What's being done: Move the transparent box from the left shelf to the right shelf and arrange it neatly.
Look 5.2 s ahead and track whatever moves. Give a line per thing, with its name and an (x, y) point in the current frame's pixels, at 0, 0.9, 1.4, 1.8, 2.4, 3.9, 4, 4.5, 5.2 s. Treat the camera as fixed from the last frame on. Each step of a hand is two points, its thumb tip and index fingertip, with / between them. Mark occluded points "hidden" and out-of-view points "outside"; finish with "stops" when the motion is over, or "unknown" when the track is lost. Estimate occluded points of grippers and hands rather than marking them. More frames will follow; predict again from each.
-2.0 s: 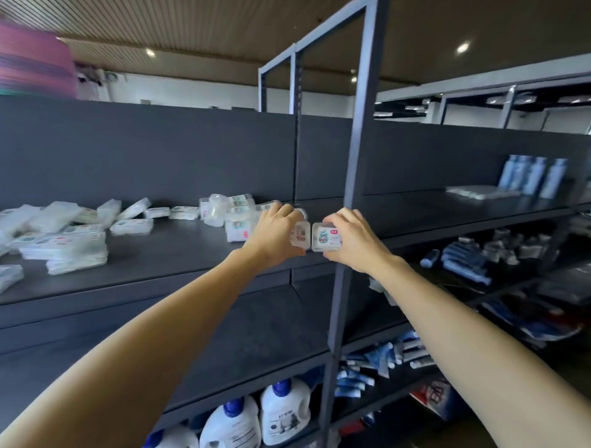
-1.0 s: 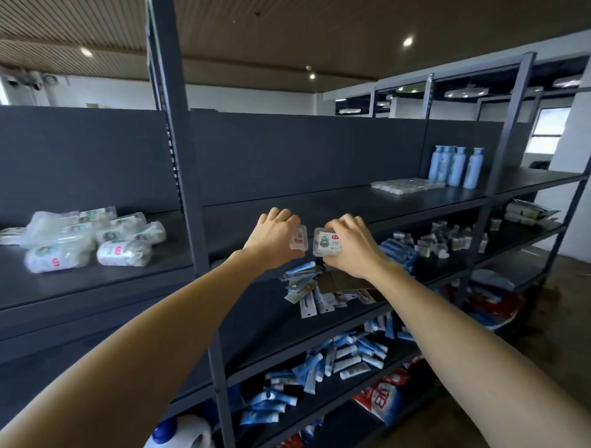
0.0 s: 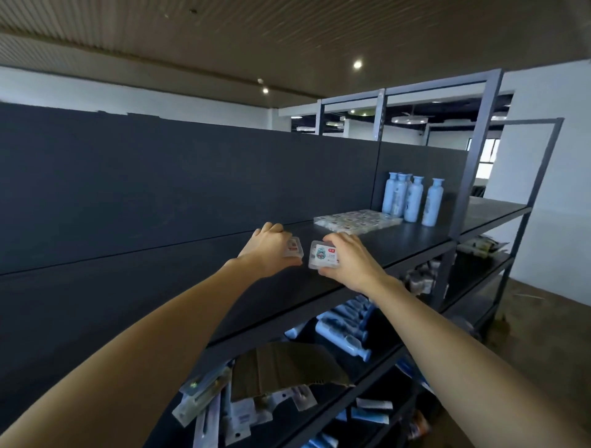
transparent plastic box: (293, 248) (296, 238) (294, 238) (295, 231) (296, 227) (290, 226) stops
transparent plastic box: (323, 255) (318, 235) (318, 233) (311, 228) (312, 223) stops
left hand: (303, 258)/(292, 237) (309, 241)/(295, 235) (302, 239)/(297, 232) (299, 232)/(295, 225) (297, 228)/(296, 222) (239, 270)/(233, 254) (220, 287)/(208, 271) outside unknown
right hand: (318, 270)/(324, 238) (319, 236)/(312, 229) (321, 234)/(315, 230) (319, 226)/(311, 224) (327, 218)/(310, 221) (265, 260)/(255, 249) (251, 278)/(239, 263) outside unknown

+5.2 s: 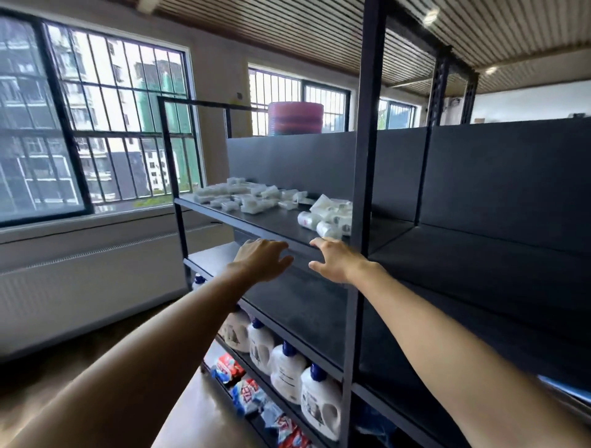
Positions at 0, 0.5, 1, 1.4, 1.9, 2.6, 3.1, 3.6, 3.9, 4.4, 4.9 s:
transparent plastic box: hidden hidden hidden (264, 200) (264, 200) (268, 201) (268, 198) (286, 210) (309, 226) (373, 266) (513, 276)
transparent plastic box: hidden (288, 206) (288, 206) (288, 206) (288, 206) (285, 211) (291, 206) (316, 220) (345, 242) (425, 286) (580, 307)
left hand: (294, 255)/(289, 244) (267, 220)/(267, 207) (251, 210)/(251, 198) (252, 204)/(255, 196) (261, 203)/(260, 198) (266, 206)/(268, 194) (264, 206)/(266, 191) (280, 221)/(288, 199) (299, 242)/(311, 216) (361, 283)/(380, 250) (503, 293)/(526, 259)
right hand: (310, 261)/(312, 238) (280, 220)/(283, 206) (268, 215)/(271, 204) (273, 208)/(279, 201) (279, 206)/(281, 204) (268, 206)/(277, 204) (274, 210)/(281, 195) (293, 228)/(301, 204) (317, 253)/(326, 223) (395, 300)/(408, 264) (548, 321)/(564, 275)

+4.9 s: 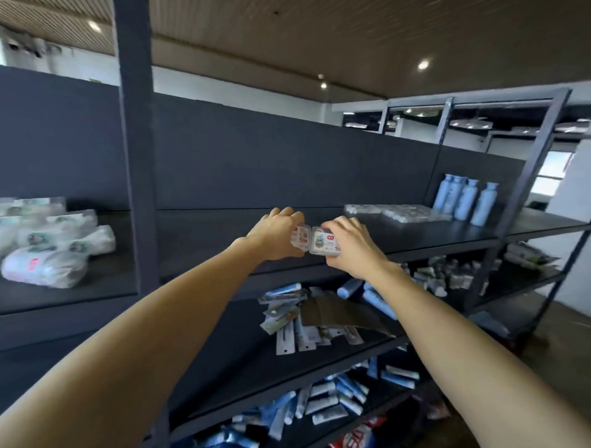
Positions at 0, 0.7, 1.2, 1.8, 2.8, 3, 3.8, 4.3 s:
transparent plastic box: (300, 237) (344, 219) (367, 213) (379, 215) (375, 213) (376, 213) (381, 212) (390, 211)
transparent plastic box: (324, 242) (363, 223) (385, 214) (389, 217) (383, 212) (384, 212) (387, 211) (405, 210)
left hand: (303, 252)/(302, 222) (349, 229)/(347, 208) (373, 220)/(364, 206) (387, 221)/(376, 213) (367, 215)/(372, 211) (367, 214)/(370, 210) (372, 215)/(373, 212) (359, 218)/(351, 213)
right hand: (328, 258)/(323, 226) (365, 233)/(364, 215) (386, 219)/(384, 206) (388, 220)/(384, 213) (382, 215)/(377, 208) (381, 214)/(378, 209) (386, 217)/(376, 206) (371, 217)/(363, 205)

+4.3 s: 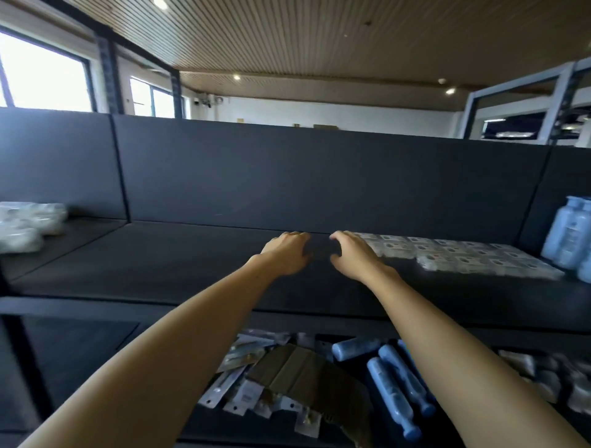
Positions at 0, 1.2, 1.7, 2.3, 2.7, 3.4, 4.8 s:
left hand: (309, 252)/(306, 244) outside outside outside outside outside outside
right hand: (333, 254)/(331, 235) outside outside outside outside outside outside

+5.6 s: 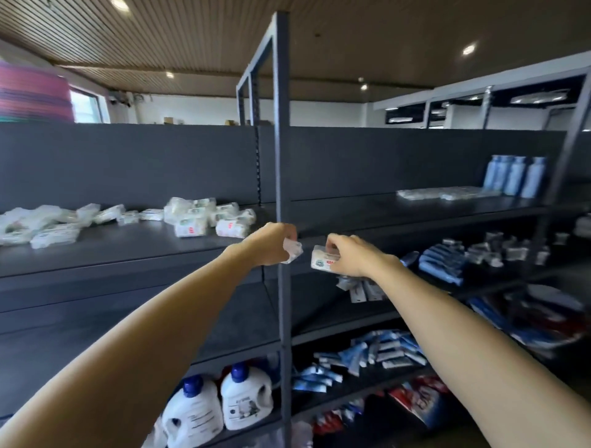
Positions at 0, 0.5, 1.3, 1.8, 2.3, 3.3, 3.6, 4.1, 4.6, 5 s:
transparent plastic box: (292, 249) (380, 241) (433, 206) (437, 200) (443, 196) (443, 201) (449, 201) (444, 202) (443, 199) (439, 197)
transparent plastic box: (324, 260) (413, 251) (457, 210) (458, 200) (454, 202) (458, 201) (457, 201) (458, 201) (453, 198) (447, 196)
left hand: (280, 252)/(294, 241) (369, 242)/(380, 228) (431, 205)/(433, 197) (433, 198)/(433, 192) (433, 200)/(436, 194) (439, 207)/(430, 201) (449, 201)/(435, 203) (428, 204)/(432, 200) (435, 202)/(429, 195) (432, 200)/(424, 196)
right hand: (335, 264)/(330, 253) (416, 255)/(415, 244) (461, 213)/(461, 206) (460, 201)/(461, 195) (451, 197)/(454, 204) (459, 204)/(448, 197) (462, 204)/(448, 199) (463, 202)/(449, 198) (450, 200)/(446, 196) (452, 197)/(441, 194)

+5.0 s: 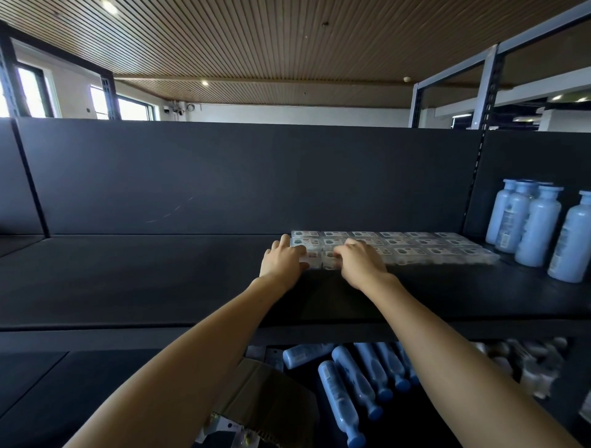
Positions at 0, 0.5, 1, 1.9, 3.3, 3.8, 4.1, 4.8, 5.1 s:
left hand: (309, 263)/(303, 250) (312, 258)/(307, 246) (312, 261)/(306, 251) (243, 264)/(243, 245) outside outside outside outside outside
right hand: (353, 262)/(336, 251) (350, 260)/(338, 247) (349, 263)/(340, 244) (279, 263)/(279, 247) outside outside outside outside outside

